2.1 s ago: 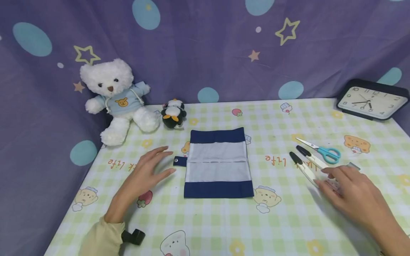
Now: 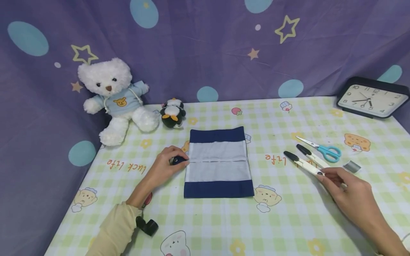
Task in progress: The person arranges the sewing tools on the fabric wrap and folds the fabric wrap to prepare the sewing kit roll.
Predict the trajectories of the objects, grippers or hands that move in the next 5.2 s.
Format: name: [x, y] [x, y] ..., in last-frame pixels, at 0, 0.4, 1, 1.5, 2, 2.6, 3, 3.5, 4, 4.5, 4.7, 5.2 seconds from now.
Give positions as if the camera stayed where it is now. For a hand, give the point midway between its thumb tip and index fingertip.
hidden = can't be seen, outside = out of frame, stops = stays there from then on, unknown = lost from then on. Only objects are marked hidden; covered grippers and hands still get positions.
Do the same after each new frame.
white thread snips with black cap: [304, 164] [303, 161] [301, 158] [297, 157] [290, 154] [279, 148] [269, 145] [255, 143] [242, 142] [233, 144] [230, 145] [227, 146]
right hand: [316, 174] [317, 169] [318, 162] [315, 159] [307, 153] [294, 145] [283, 139] [268, 135] [253, 133] [242, 132] [239, 133] [233, 131]

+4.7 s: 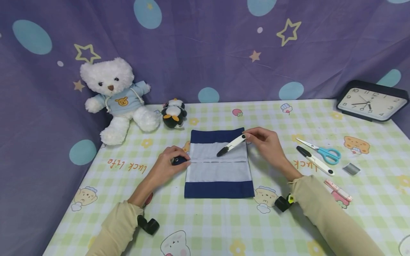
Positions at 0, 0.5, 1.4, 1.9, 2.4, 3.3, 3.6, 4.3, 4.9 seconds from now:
white thread snips with black cap: [231, 146] [228, 147] [220, 149] [218, 152] [216, 156] [214, 163] stops
right hand: [240, 134] [234, 132] [222, 133] [218, 135] [213, 138] [209, 145] [209, 146] [210, 145] [223, 143]

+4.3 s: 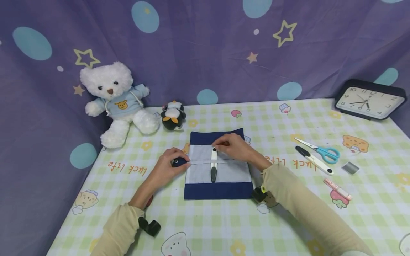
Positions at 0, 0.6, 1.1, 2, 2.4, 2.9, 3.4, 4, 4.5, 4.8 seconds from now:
right hand: [209, 147] [222, 144] [248, 143] [293, 149] [309, 154] [322, 163] [327, 170] stops

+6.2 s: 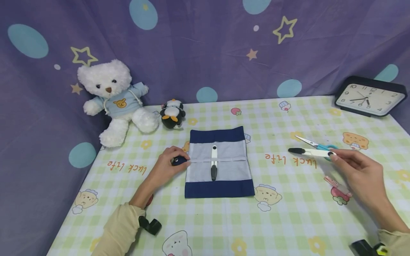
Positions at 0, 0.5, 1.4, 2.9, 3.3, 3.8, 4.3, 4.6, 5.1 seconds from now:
white thread snips with black cap: [311, 152] [302, 150] [282, 146] [230, 140] [221, 142] [215, 143] [213, 143] [212, 142] [209, 143]
left hand: [185, 162] [185, 161] [186, 161] [198, 162] stops
right hand: [325, 154] [317, 149] [296, 142] [239, 131] [228, 131] [218, 129] [213, 126] [211, 126] [206, 127]

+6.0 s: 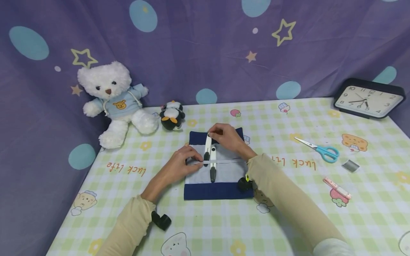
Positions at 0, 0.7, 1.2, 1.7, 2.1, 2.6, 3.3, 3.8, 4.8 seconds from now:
white thread snips with black cap: [208, 149] [206, 153] [206, 155] [206, 158] [206, 159] [206, 160] [206, 165] stops
left hand: [198, 164] [198, 163] [198, 164] [198, 163] [198, 163] [197, 164] [197, 164] [197, 164] [185, 164]
right hand: [204, 134] [201, 138] [201, 141] [201, 144] [201, 145] [201, 147] [200, 149] [206, 145] [264, 140]

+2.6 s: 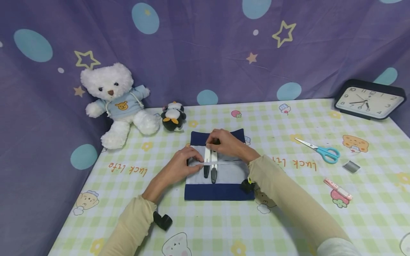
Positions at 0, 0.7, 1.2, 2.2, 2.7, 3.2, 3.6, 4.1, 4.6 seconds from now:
left hand: [198, 164] [198, 164] [198, 165] [186, 164] stops
right hand: [202, 147] [201, 149] [207, 146] [264, 141] [297, 141] [327, 143] [332, 149] [330, 152] [329, 152]

